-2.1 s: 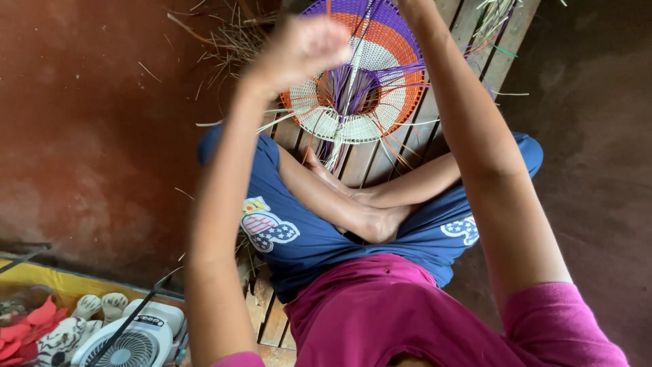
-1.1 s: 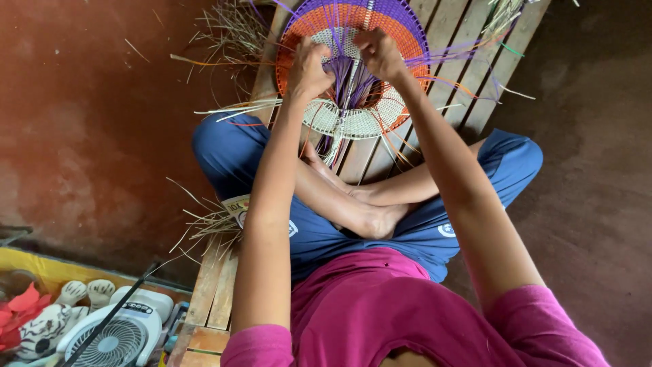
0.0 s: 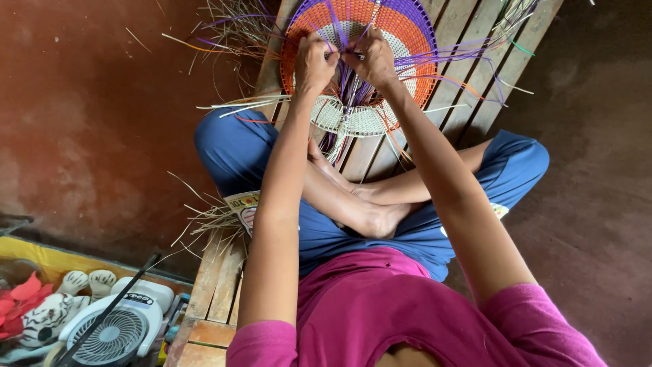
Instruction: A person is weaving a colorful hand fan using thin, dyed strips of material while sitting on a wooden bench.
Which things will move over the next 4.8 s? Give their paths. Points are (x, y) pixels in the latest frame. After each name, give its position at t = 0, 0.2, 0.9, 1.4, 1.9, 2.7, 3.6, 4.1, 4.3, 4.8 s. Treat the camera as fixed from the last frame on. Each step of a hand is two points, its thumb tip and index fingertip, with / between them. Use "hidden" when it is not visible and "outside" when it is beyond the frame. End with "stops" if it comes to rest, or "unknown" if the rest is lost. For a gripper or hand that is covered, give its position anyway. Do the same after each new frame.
round woven purple, orange and white hand fan: (359, 59) (358, 60) (359, 58) (359, 58) (358, 59) (360, 58) (364, 61) (360, 59) (362, 60) (377, 69)
left hand: (337, 54)/(332, 55) (334, 53)/(329, 55) (333, 49)/(329, 51) (334, 49)/(330, 51) (334, 50)/(330, 51) (305, 31)/(309, 36) (347, 61)/(358, 50) (353, 88)/(363, 85) (351, 107)/(361, 104) (352, 142)/(361, 146)
right hand: (346, 52)/(346, 51) (357, 37)/(358, 37) (349, 51)/(349, 41) (359, 43)/(354, 48) (348, 52)/(349, 49) (356, 90)/(358, 90) (366, 175)/(368, 163) (359, 144)/(359, 139) (360, 143)/(358, 139) (365, 103)/(360, 104)

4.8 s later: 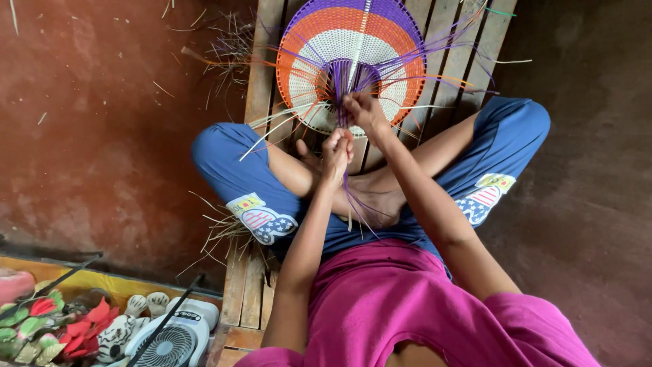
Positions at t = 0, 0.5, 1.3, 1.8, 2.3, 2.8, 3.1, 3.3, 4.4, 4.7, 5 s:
round woven purple, orange and white hand fan: (351, 63) (350, 62) (358, 66) (350, 68) (344, 79) (340, 80) (338, 79) (339, 84) (338, 75) (334, 82) (332, 72)
left hand: (344, 136)/(352, 138) (353, 151)/(359, 155) (334, 141)/(335, 147) (331, 130)/(331, 132) (321, 131)/(324, 135) (329, 149)/(324, 149) (333, 129)/(330, 139) (354, 150)/(351, 152) (349, 206)/(345, 201) (322, 151)/(327, 157) (324, 87)/(326, 77)
right hand: (346, 97)/(345, 99) (332, 68)/(331, 74) (344, 95)/(339, 103) (349, 132)/(344, 142) (358, 141)/(352, 149) (342, 147)/(336, 157) (349, 140)/(343, 148) (358, 131)/(351, 138) (363, 119)/(362, 131) (353, 143)/(351, 164) (342, 182)/(343, 200)

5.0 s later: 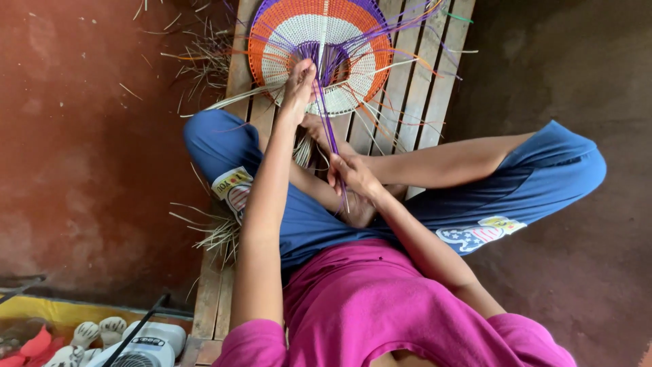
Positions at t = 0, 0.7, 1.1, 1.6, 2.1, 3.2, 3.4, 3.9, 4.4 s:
left hand: (312, 65)/(312, 60) (313, 54)/(319, 41) (321, 54)/(330, 48) (323, 62)/(331, 55) (307, 33)/(326, 54) (320, 64)/(320, 83) (319, 64)/(321, 80) (319, 66)/(321, 84) (318, 59)/(319, 73)
right hand: (332, 154)/(333, 174) (343, 40)/(346, 42) (344, 41)/(347, 46) (340, 50)/(342, 40) (327, 69)/(334, 66) (351, 85)/(346, 57) (346, 87)/(338, 83) (482, 70)/(480, 64) (370, 63)/(364, 66)

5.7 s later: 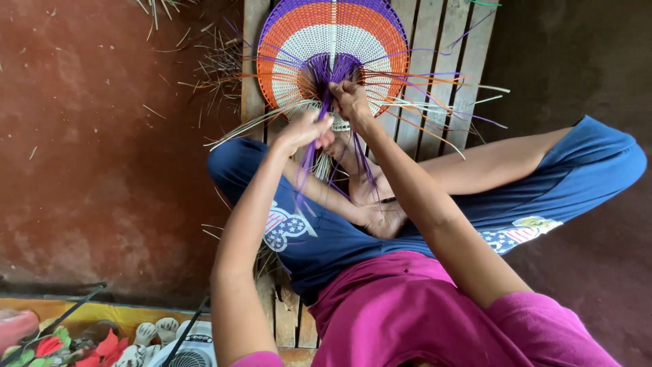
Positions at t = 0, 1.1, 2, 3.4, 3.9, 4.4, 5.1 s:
round woven purple, orange and white hand fan: (332, 55) (327, 58) stops
left hand: (331, 120)/(331, 128) (331, 92)/(334, 96) (322, 85)/(323, 99) (327, 85)/(327, 100) (326, 91)/(326, 105) (328, 97)/(321, 102) (317, 91)/(323, 90)
right hand: (332, 83)/(331, 94) (341, 121)/(334, 123) (352, 63)/(365, 62) (324, 94)/(326, 104) (342, 81)/(341, 89) (323, 80)/(325, 75) (339, 107)/(335, 106)

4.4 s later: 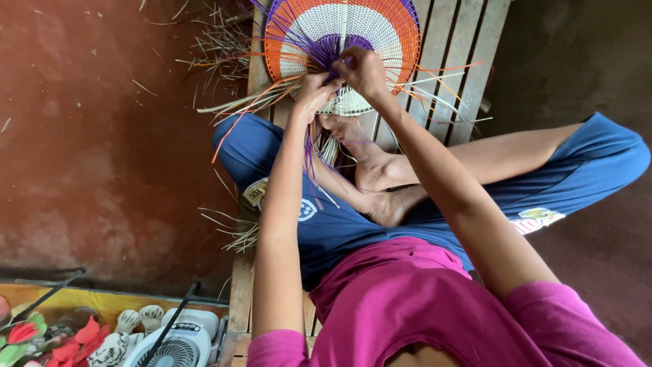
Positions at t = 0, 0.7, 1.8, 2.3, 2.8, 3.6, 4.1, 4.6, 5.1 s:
round woven purple, orange and white hand fan: (341, 39) (341, 39) (344, 34) (350, 36) (348, 40) (349, 40) (352, 40) (351, 41) (354, 36)
left hand: (343, 82)/(335, 87) (331, 76)/(336, 75) (331, 76)/(335, 77) (329, 76)/(332, 90) (365, 74)/(348, 58) (327, 52)/(308, 48) (307, 54)/(297, 56) (354, 97)/(343, 92) (369, 88)/(350, 102)
right hand: (339, 64)/(341, 60) (357, 93)/(353, 92) (340, 78)/(339, 77) (342, 72)/(345, 85) (351, 85)/(349, 87) (346, 70)/(339, 81) (346, 69)/(340, 81) (349, 79)/(345, 87) (345, 90)/(351, 95)

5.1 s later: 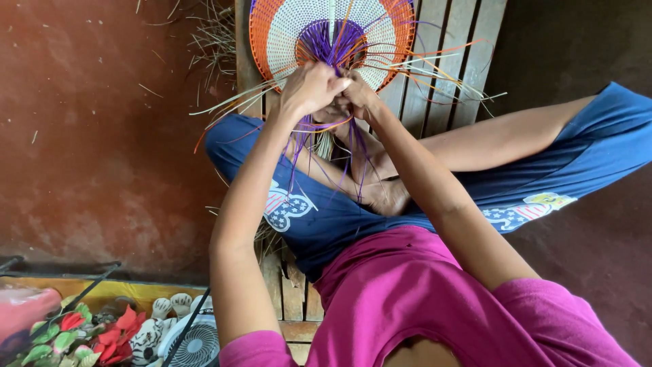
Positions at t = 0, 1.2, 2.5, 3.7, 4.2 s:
left hand: (351, 82)/(333, 98) (336, 92)/(328, 108) (325, 72)/(317, 82) (334, 66)/(329, 70) (330, 67)/(332, 75)
right hand: (331, 84)/(336, 89) (336, 72)/(348, 84) (341, 92)/(344, 109) (308, 71)/(314, 49) (344, 30)/(346, 41)

